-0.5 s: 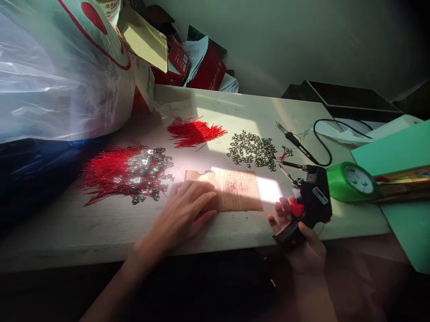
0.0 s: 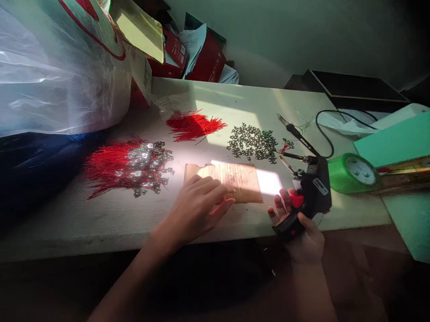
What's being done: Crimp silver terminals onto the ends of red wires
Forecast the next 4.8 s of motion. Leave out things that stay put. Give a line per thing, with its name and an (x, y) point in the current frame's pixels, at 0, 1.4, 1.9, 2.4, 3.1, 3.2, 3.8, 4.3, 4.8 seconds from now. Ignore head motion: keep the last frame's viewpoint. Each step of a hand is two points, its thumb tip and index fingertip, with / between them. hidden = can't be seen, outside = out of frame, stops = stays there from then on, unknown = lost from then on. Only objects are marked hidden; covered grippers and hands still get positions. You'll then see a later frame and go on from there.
short red wire: hidden hidden (218, 137) (233, 181) hidden hidden hidden hidden hidden
left hand: (231, 200)/(233, 194) (209, 128)/(207, 134) (216, 137)/(213, 141) (222, 180)/(217, 180) (232, 182)/(227, 187) (230, 183)/(226, 187) (230, 183)/(230, 185) (236, 183)/(235, 184) (243, 153)/(243, 152)

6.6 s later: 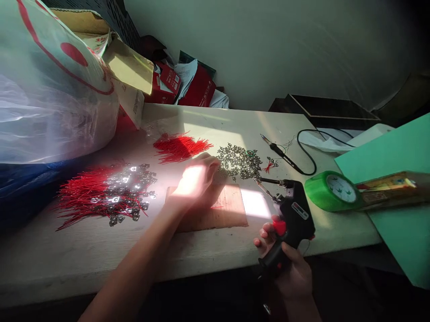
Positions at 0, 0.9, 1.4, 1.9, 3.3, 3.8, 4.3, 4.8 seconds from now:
small silver terminal: (220, 165) (236, 205) hidden hidden (231, 200) (228, 207) stops
left hand: (219, 168)/(220, 171) (231, 203)/(235, 209) unknown

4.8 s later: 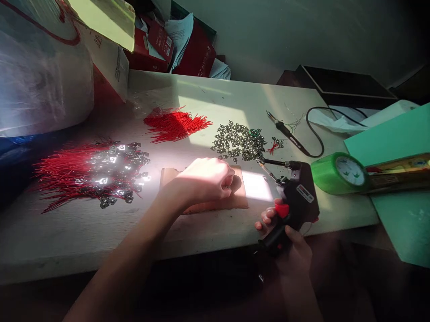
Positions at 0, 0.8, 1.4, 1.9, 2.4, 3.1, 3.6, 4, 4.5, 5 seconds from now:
black soldering gun with red trigger: (298, 200) (298, 201) (298, 200) (307, 208) (312, 212) (304, 211) (285, 218) (280, 217) stops
left hand: (227, 189)/(224, 192) (230, 189)/(223, 189) (215, 190)/(209, 195) (212, 188)/(209, 189) (201, 192)/(203, 192) (214, 193)/(218, 196) (213, 192)/(211, 193) (213, 192)/(213, 194) stops
right hand: (285, 224)/(282, 205) (285, 224)/(281, 204) (285, 225)/(280, 205) (286, 225)/(281, 211) (286, 225)/(283, 224) (283, 225)/(276, 211) (275, 233)/(259, 231) (265, 231)/(256, 238) (265, 235)/(259, 243) (264, 235)/(257, 244)

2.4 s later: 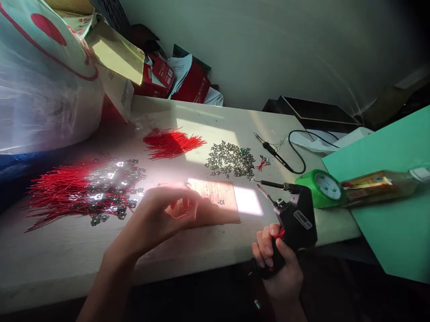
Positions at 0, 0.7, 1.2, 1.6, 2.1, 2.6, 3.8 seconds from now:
black soldering gun with red trigger: (296, 224) (290, 224) (274, 231) (269, 231) (269, 231) (268, 232) (265, 233)
left hand: (195, 207)/(197, 207) (208, 208)/(211, 212) (207, 207)/(205, 208) (207, 207)/(207, 210) stops
right hand: (276, 238)/(272, 237) (272, 238)/(265, 225) (265, 247)/(252, 246) (257, 245)/(249, 254) (256, 249)/(252, 260) (256, 250)/(250, 260) (254, 251)/(249, 264)

